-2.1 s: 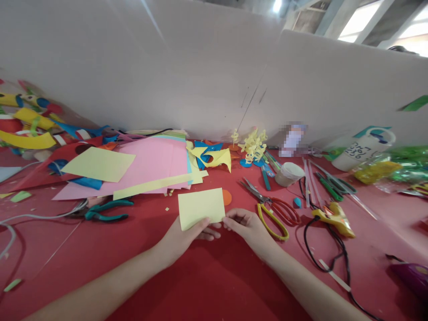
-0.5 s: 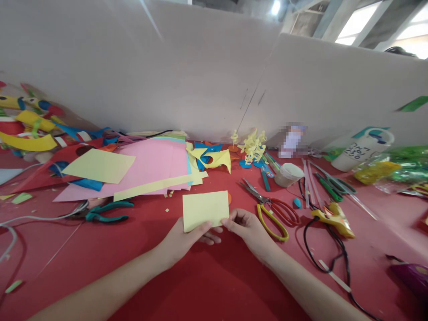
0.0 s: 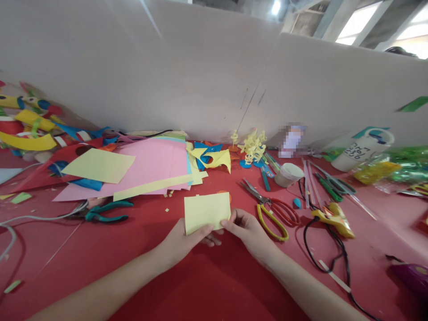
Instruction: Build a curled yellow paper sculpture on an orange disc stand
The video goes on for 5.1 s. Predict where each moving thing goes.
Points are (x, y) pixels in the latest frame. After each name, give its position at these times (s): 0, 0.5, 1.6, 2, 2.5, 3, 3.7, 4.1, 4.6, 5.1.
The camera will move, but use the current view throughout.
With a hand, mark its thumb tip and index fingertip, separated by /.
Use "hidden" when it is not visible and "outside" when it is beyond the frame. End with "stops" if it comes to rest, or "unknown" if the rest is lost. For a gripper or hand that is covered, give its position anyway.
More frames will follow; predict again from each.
left hand: (213, 224)/(220, 220) (223, 237)/(223, 226) (216, 231)/(216, 237) (217, 232)/(217, 228) (214, 228)/(211, 236) (214, 229)/(214, 233) (216, 229)/(214, 237) (216, 228)/(215, 237) (217, 230)/(214, 238) (218, 232)/(215, 236)
right hand: (223, 221)/(234, 227) (220, 229)/(225, 235) (217, 227)/(216, 230) (219, 225)/(222, 234) (219, 224)/(220, 233) (218, 223)/(225, 234) (220, 222)/(222, 232) (219, 223)/(227, 235) (219, 223)/(222, 236) (219, 224)/(221, 232)

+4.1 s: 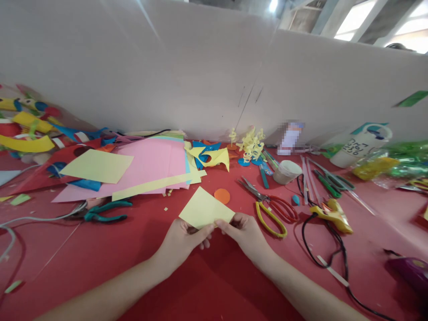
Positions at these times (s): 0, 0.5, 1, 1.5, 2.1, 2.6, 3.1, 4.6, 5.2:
small pale yellow paper: (205, 209) (204, 213) (205, 212) (204, 213) (207, 214) (208, 215) stops

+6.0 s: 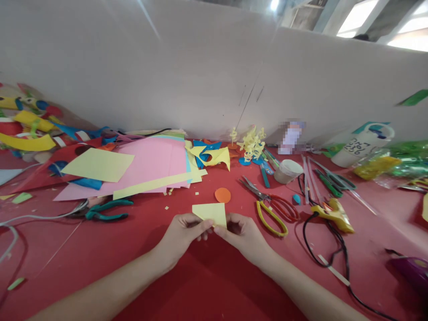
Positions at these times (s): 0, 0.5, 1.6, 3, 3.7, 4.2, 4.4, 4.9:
right hand: (215, 227)/(215, 232) (216, 229)/(220, 239) (214, 232)/(216, 245) (216, 230)/(219, 238) (218, 228)/(222, 243) (214, 231)/(220, 240) (215, 232)/(219, 244) (216, 229)/(216, 244)

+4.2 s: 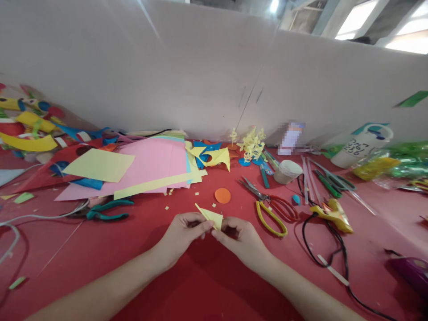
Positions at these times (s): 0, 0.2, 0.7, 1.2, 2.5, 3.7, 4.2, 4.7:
left hand: (214, 223)/(212, 234) (215, 226)/(214, 234) (215, 226)/(218, 232) (215, 224)/(213, 232) (214, 224)/(216, 234) (214, 224)/(216, 228) (211, 218)/(212, 219) (214, 223)/(216, 224)
right hand: (214, 231)/(220, 239) (215, 231)/(219, 243) (215, 228)/(215, 244) (215, 231)/(216, 245) (215, 228)/(212, 242) (214, 227)/(213, 238) (325, 199)/(333, 215) unknown

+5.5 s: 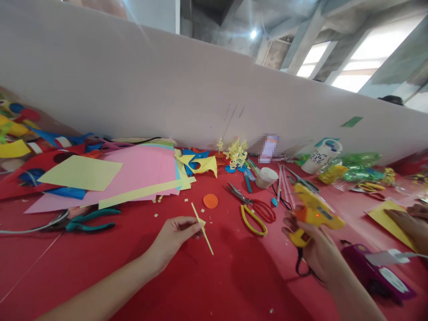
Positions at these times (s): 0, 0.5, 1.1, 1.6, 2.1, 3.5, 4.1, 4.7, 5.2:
small pale yellow paper: (202, 226) (202, 229) (202, 229) (203, 229) (203, 230) (202, 227) (199, 221) (196, 220) (195, 219)
yellow hot glue gun: (314, 212) (237, 245) (234, 243) (236, 243) (234, 240) (300, 210) stops
left hand: (204, 225)/(204, 230) (204, 229)/(205, 233) (205, 229)/(206, 233) (205, 229)/(207, 233) (205, 230)/(207, 233) (203, 225)/(205, 229) (200, 222)/(203, 219) (199, 224)/(201, 225) (198, 223)/(198, 224)
right hand: (295, 224)/(294, 218) (234, 258)/(229, 253) (232, 254)/(231, 247) (233, 253)/(232, 247) (233, 250)/(231, 245) (290, 203)/(297, 217) (201, 229)/(200, 220) (204, 229)/(201, 223) (206, 228)/(199, 225)

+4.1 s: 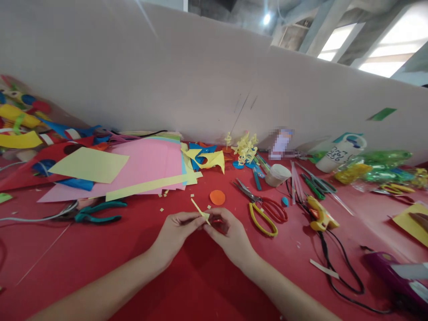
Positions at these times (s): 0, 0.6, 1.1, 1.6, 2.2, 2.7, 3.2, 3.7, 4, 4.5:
small pale yellow paper: (205, 218) (202, 216) (200, 215) (199, 214) (208, 225) (208, 226) (205, 226) (208, 227) stops
left hand: (206, 219)/(209, 216) (205, 221)/(207, 222) (204, 219)/(204, 221) (205, 216)/(203, 223) (206, 220)/(206, 221) (205, 217)/(207, 223) (205, 217)/(205, 224) (207, 223)/(209, 223) (208, 225)/(211, 227) (206, 220)/(209, 216)
right hand: (207, 226)/(206, 217) (210, 226)/(207, 220) (212, 225)/(205, 222) (215, 227)/(202, 223) (208, 228)/(204, 230) (210, 223)/(206, 231) (210, 224)/(206, 235) stops

